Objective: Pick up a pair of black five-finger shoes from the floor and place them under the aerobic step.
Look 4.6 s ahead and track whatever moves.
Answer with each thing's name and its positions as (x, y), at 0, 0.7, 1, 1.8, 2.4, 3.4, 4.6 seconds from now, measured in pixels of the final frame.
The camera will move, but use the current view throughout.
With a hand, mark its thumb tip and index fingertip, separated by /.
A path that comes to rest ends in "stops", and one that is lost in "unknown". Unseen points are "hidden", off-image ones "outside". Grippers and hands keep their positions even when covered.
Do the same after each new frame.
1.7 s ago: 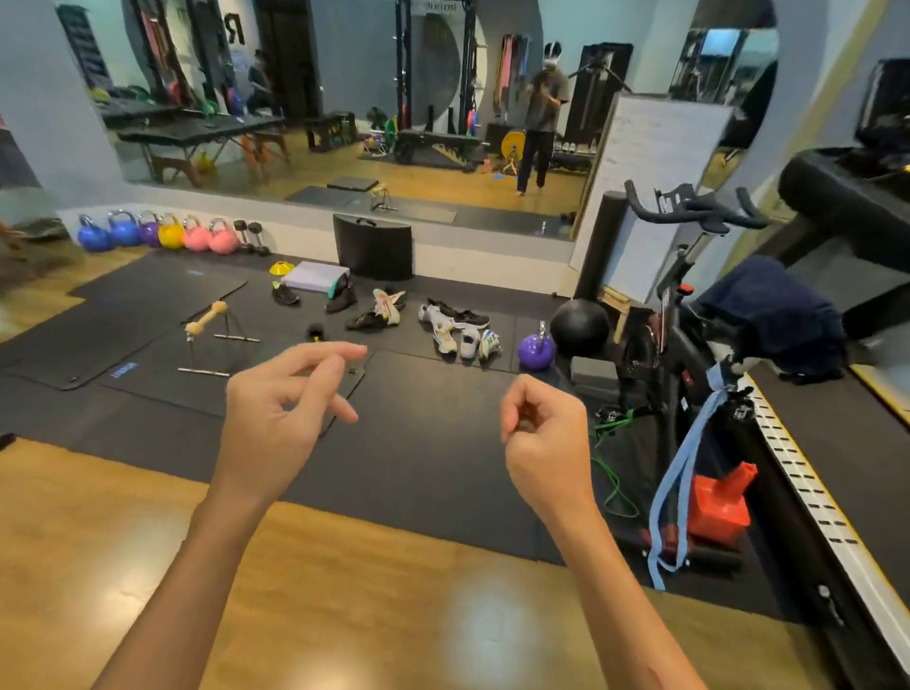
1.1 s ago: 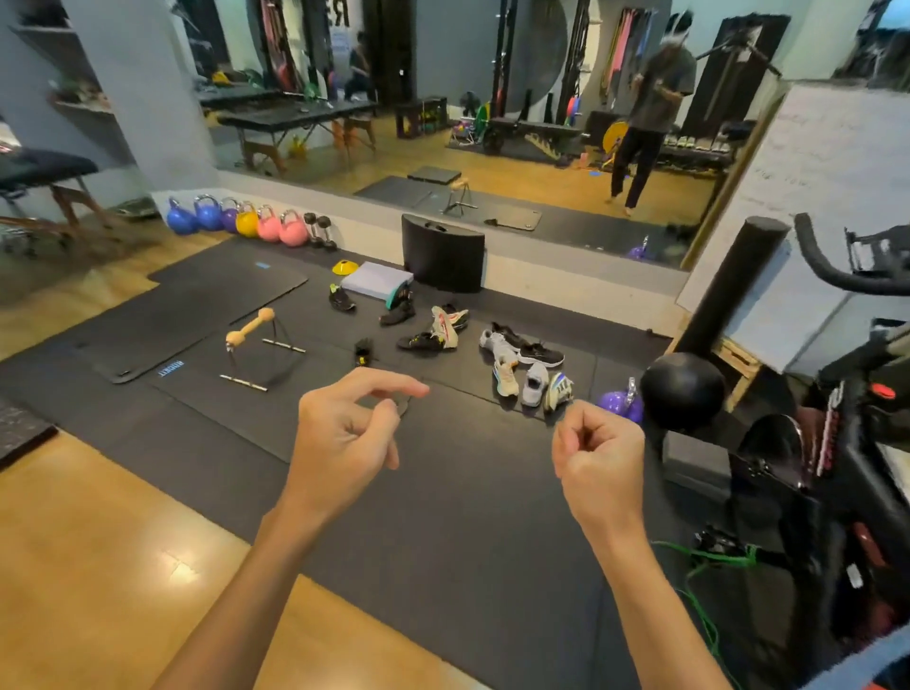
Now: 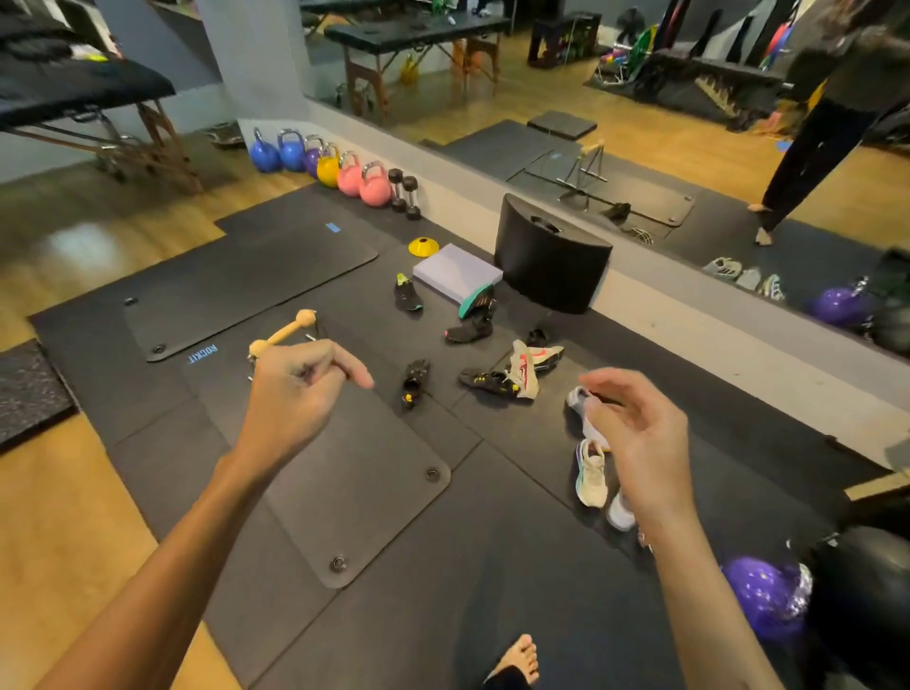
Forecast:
black five-finger shoe with yellow accents: (414, 383) (414, 383) (414, 383) (414, 383) (414, 383) (430, 369) (446, 361)
black five-finger shoe with yellow accents: (488, 381) (488, 381) (488, 381) (488, 381) (488, 381) (486, 380) (464, 355)
left hand: (329, 377)/(301, 389) (413, 243)/(404, 231) (450, 255)/(451, 252) (444, 349)/(441, 353) (441, 375)/(434, 376) (427, 380)/(428, 381) (445, 370)/(446, 369)
right hand: (584, 402)/(580, 379) (536, 221)/(533, 209) (487, 257)/(480, 246) (458, 357)/(457, 356) (480, 377)/(480, 373) (501, 393)/(504, 389) (470, 354)/(474, 363)

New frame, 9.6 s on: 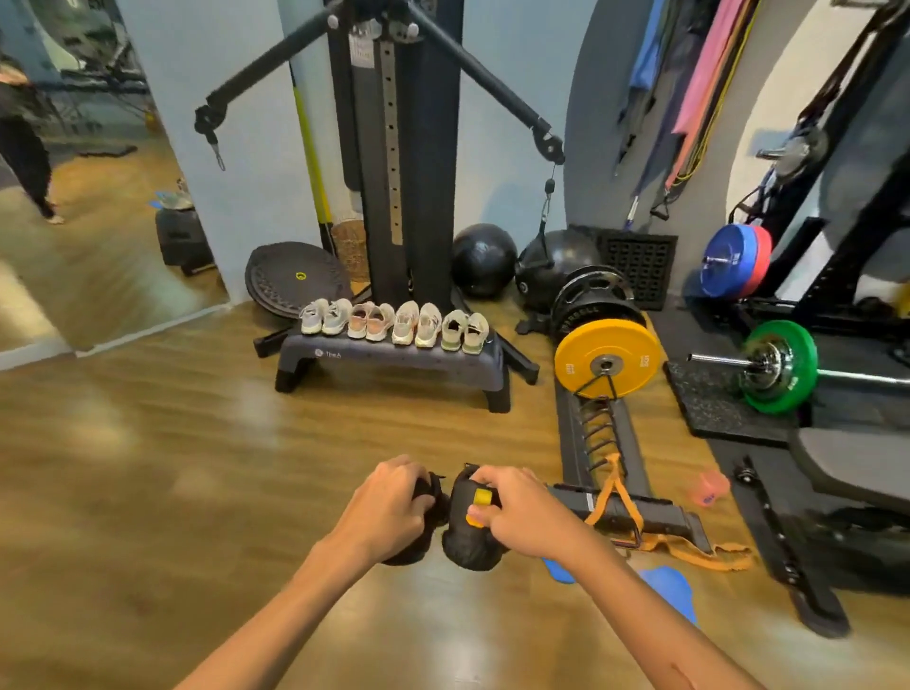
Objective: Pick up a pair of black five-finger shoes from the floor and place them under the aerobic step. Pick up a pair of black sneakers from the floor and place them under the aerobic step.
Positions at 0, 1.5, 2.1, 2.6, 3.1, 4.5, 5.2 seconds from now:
black five-finger shoe with yellow accents: (424, 518) (470, 353) (468, 415) (474, 383) (474, 383) hidden hidden
black five-finger shoe with yellow accents: (472, 521) (496, 318) (486, 393) (490, 358) (490, 358) hidden hidden
left hand: (433, 489)/(429, 486) (465, 382)/(468, 382) (463, 445)/(465, 444) (475, 394)/(474, 384) (512, 219)/(510, 208) outside unknown
right hand: (468, 504)/(466, 484) (489, 384)/(487, 383) (487, 450)/(483, 446) (492, 398)/(496, 398) (520, 215)/(525, 214) outside unknown

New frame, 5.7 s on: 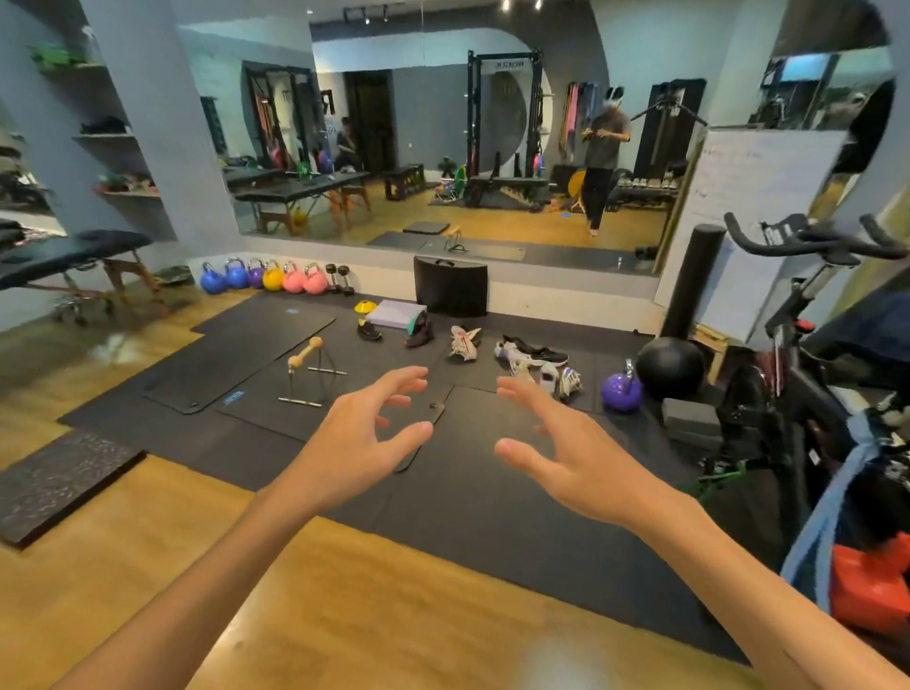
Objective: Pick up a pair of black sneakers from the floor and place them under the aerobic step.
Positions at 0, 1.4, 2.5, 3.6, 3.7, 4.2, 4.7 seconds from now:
left hand: (428, 421)/(427, 365) (480, 267)/(482, 254) (486, 253)/(491, 250) (518, 339)/(519, 339) (517, 340)/(518, 339) (507, 344)/(507, 343) (498, 343)/(500, 339)
right hand: (497, 442)/(495, 377) (510, 274)/(512, 269) (501, 257)/(502, 255) (528, 354)/(529, 352) stops

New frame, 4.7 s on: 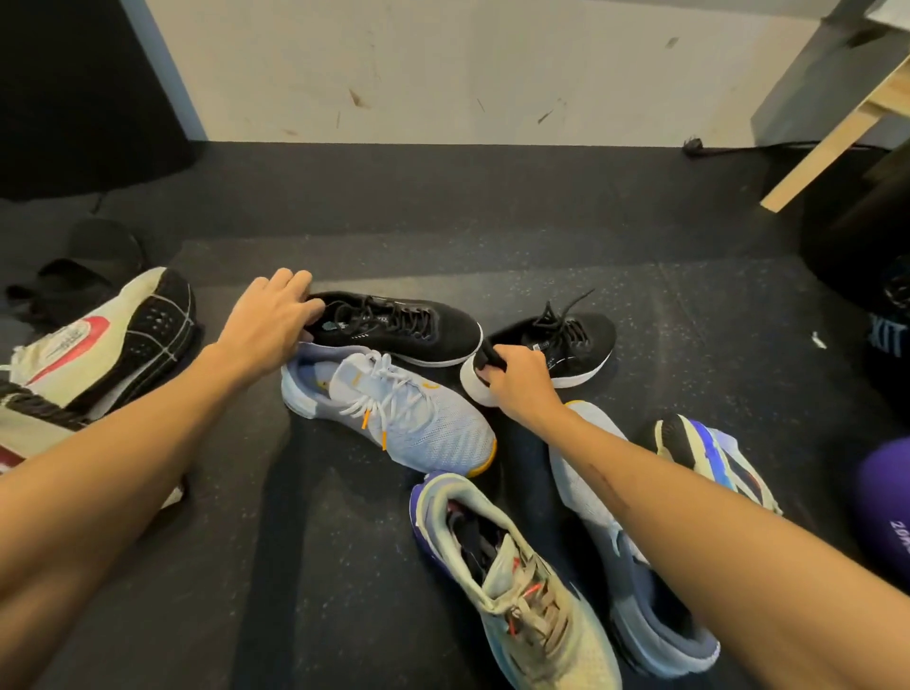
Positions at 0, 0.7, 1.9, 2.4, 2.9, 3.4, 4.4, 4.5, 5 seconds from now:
black sneaker with white sole: (391, 329) outside hidden hidden hidden hidden hidden hidden hidden
black sneaker with white sole: (545, 353) outside hidden hidden hidden hidden hidden hidden hidden
left hand: (287, 349)/(292, 326) outside unknown
right hand: (484, 370)/(487, 382) outside unknown

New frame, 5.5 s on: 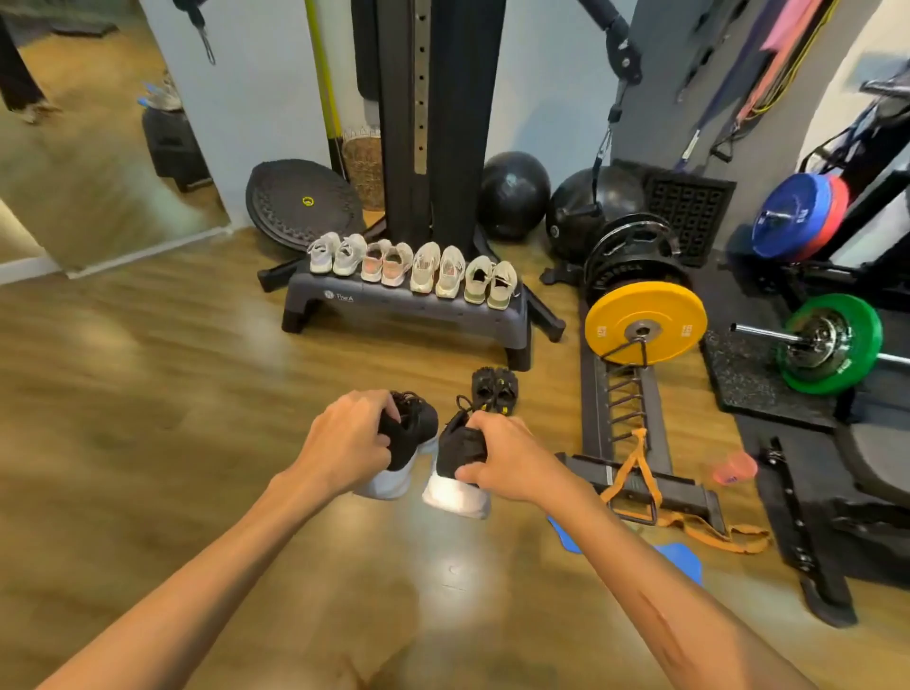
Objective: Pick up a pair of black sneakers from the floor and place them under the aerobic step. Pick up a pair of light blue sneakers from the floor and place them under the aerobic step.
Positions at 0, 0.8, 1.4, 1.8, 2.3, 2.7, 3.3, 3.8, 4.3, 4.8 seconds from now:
black sneaker with white sole: (401, 442) (437, 232) (440, 328) (444, 352) (449, 319) (449, 319) hidden hidden hidden hidden
black sneaker with white sole: (459, 464) (459, 247) (456, 333) (458, 350) (462, 319) (462, 319) hidden hidden hidden hidden
left hand: (380, 436)/(394, 419) (424, 303)/(422, 300) (429, 378)/(430, 374) (432, 400)/(433, 395) (450, 361)/(447, 356) (477, 233)/(483, 215) (572, 45)/(601, 6) (859, 105)/outside unknown
right hand: (458, 466)/(462, 443) (458, 329)/(455, 319) (459, 388)/(456, 381) (459, 403)/(456, 399) (458, 359)/(464, 352) (485, 240)/(497, 230) (597, 74)/(626, 53) (909, 152)/outside unknown

